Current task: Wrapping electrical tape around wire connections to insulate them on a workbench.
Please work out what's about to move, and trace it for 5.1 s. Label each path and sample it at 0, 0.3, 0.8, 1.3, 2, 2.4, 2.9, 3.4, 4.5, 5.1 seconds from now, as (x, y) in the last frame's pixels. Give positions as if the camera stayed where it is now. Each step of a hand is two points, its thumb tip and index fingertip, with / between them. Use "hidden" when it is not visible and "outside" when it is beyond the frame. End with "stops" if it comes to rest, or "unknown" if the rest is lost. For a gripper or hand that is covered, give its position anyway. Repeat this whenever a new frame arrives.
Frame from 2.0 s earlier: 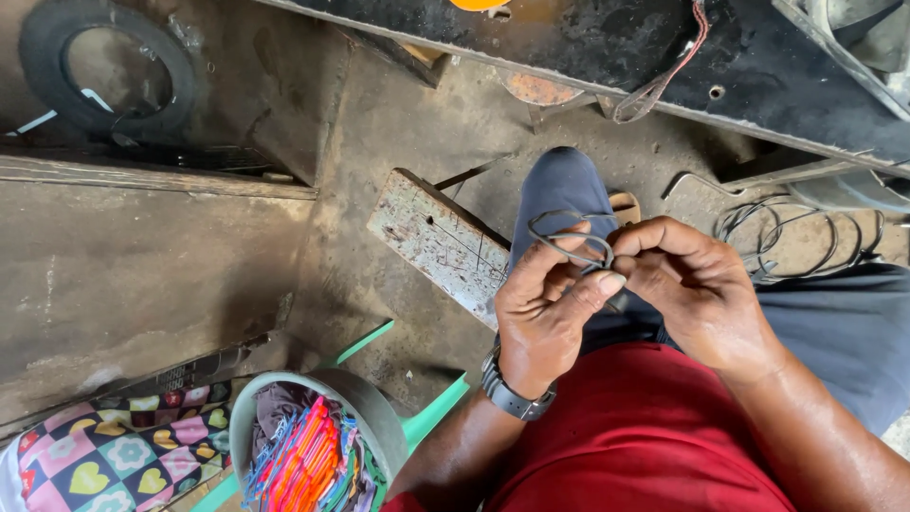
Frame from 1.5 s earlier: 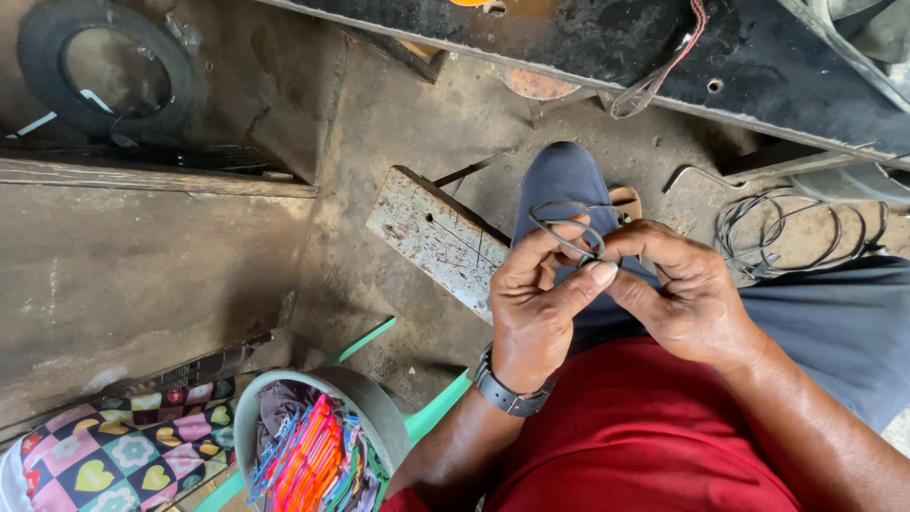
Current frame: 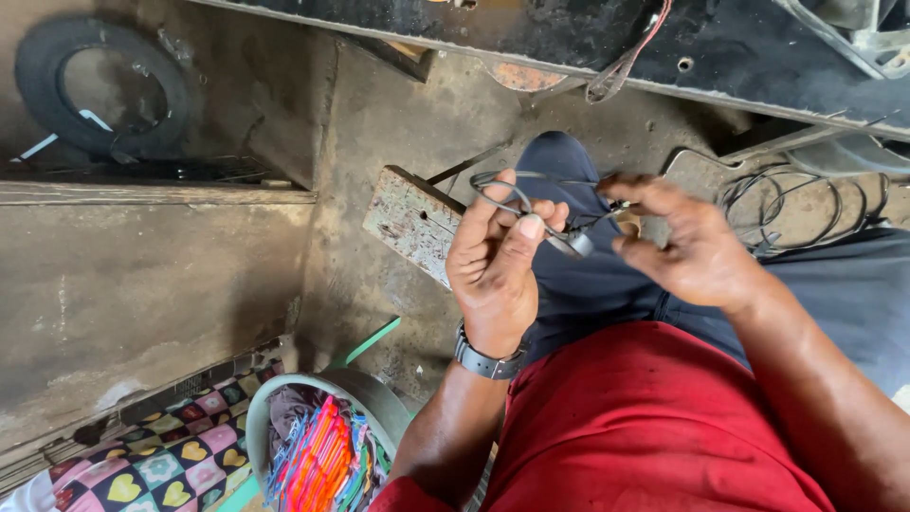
thin black cable with connector: (547, 209) (537, 224) (596, 252) (593, 229) (580, 234) (582, 244) (584, 252) (590, 256) (627, 277) (617, 275)
roll of black electrical tape: (573, 243) (564, 250) (601, 270) (628, 283) (643, 268) (656, 265) (662, 277) (668, 277) (679, 247) (641, 289)
left hand: (533, 224)/(507, 183) (495, 219)/(475, 182) (506, 281)/(510, 251) (598, 252)/(617, 255) (591, 260)/(604, 243) (577, 267)/(589, 244) (588, 280)/(600, 248) (583, 276)/(607, 244) (622, 292)/(622, 271) (605, 296)/(598, 258)
right hand: (617, 246)/(605, 196) (601, 262)/(581, 229) (625, 255)/(594, 251) (624, 235)/(610, 211) (639, 301)/(655, 284) (656, 294)/(673, 281) (667, 308)/(681, 297) (691, 303)/(691, 293) (696, 241)/(694, 251) (649, 252)/(647, 243)

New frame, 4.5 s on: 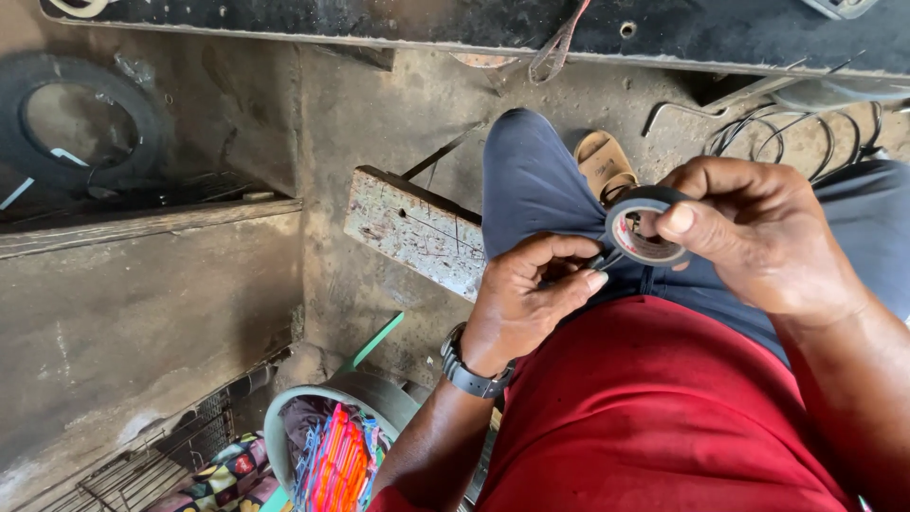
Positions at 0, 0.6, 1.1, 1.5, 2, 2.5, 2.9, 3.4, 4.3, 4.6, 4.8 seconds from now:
thin black cable with connector: (603, 262) (590, 262) (573, 249) (569, 246) (567, 227) (562, 219) (569, 229) (584, 247) (582, 246) (596, 244) (601, 239)
roll of black electrical tape: (648, 228) (618, 272) (565, 232) (562, 221) (569, 212) (580, 242) (589, 248) (578, 226) (585, 254) (587, 259) (597, 276)
left hand: (599, 278)/(597, 256) (582, 284)/(571, 245) (563, 269)/(552, 229) (570, 265)/(550, 226) (550, 241)/(532, 215) (546, 224)/(527, 212) (555, 234)/(535, 220) (566, 249)/(547, 238) (556, 245)/(573, 217) (576, 251)/(584, 225) (586, 256)/(585, 239)
right hand: (663, 220)/(664, 229) (619, 235)/(616, 227) (581, 254)/(581, 235) (571, 254)/(578, 244) (589, 249)/(591, 216) (579, 261)/(589, 251) (578, 268)/(594, 259) (570, 178)/(590, 235) (600, 235)/(609, 265) (603, 235)/(605, 261) (609, 240)/(607, 264)

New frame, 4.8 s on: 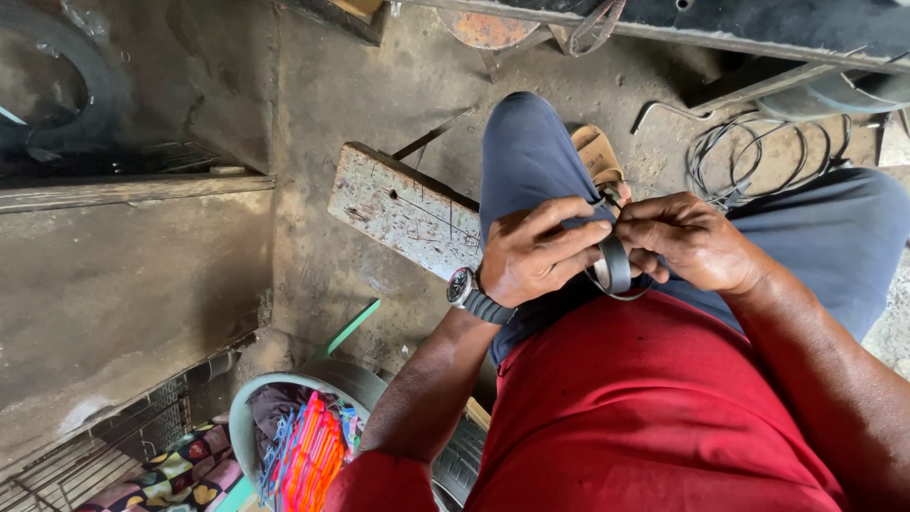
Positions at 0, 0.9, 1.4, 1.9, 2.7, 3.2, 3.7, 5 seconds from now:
thin black cable with connector: (614, 228) (597, 241) (605, 228) (610, 218) (587, 216) (584, 208) (610, 215) (635, 222)
roll of black electrical tape: (611, 265) (571, 226) (591, 253) (613, 254) (626, 234) (622, 228) (660, 226) (665, 256)
left hand: (603, 243)/(607, 225) (584, 232)/(567, 207) (597, 248)/(605, 218) (596, 234)/(594, 224) (592, 216)/(589, 209) (581, 213)/(580, 204) (612, 219)/(611, 208) (616, 232)/(627, 225)
right hand: (623, 229)/(619, 253) (605, 244)/(597, 234) (614, 234)/(607, 221) (612, 236)/(609, 217) (813, 214)/(831, 188) unknown

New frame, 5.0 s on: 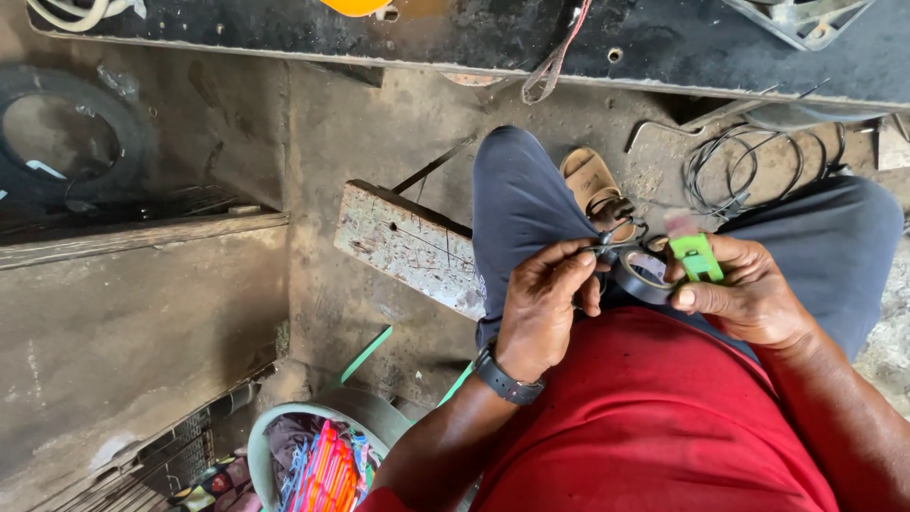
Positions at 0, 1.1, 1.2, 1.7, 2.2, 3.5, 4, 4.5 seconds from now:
thin black cable with connector: (609, 245) (572, 230) (571, 225) (582, 226) (587, 230) (554, 224) (562, 226) (564, 237)
roll of black electrical tape: (644, 274) (581, 264) (577, 264) (565, 263) (571, 264) (559, 255) (595, 259) (602, 259)
green utility knife: (694, 255) (654, 263) (665, 265) (634, 284) (623, 272) (658, 263) hidden hidden
left hand: (591, 256)/(602, 248) (563, 239)/(566, 232) (561, 233)/(563, 230) (572, 234)/(571, 226) (579, 242)/(576, 229) (544, 229)/(545, 232) (546, 229)/(553, 231) (556, 238)/(557, 230)
right hand: (676, 303)/(673, 275) (684, 273)/(650, 272) (695, 280)/(673, 263) (659, 309)/(663, 272) (645, 291)/(656, 272) (687, 288)/(686, 256) unknown

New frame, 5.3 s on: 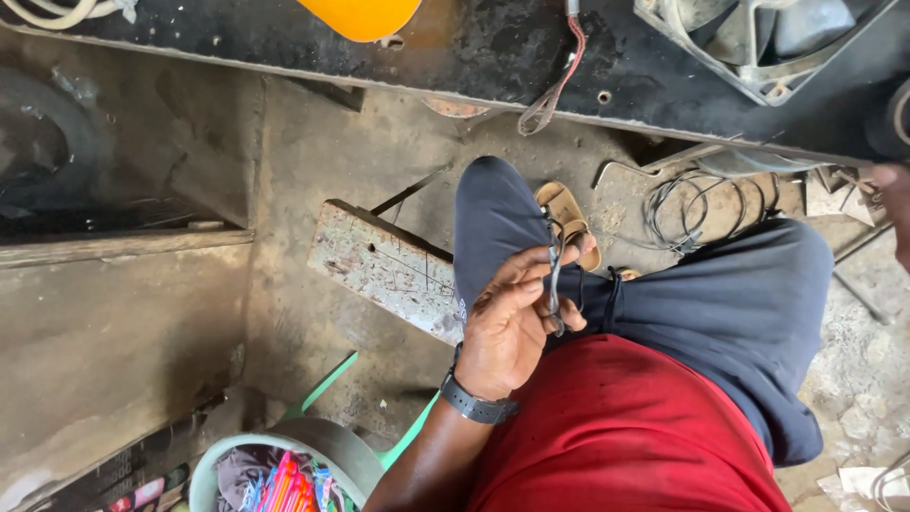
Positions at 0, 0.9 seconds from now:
thin black cable with connector: (555, 270) (579, 274)
left hand: (536, 286)/(554, 255) (573, 304)/(579, 255)
right hand: (878, 170)/(909, 222) (590, 285)/(609, 317)

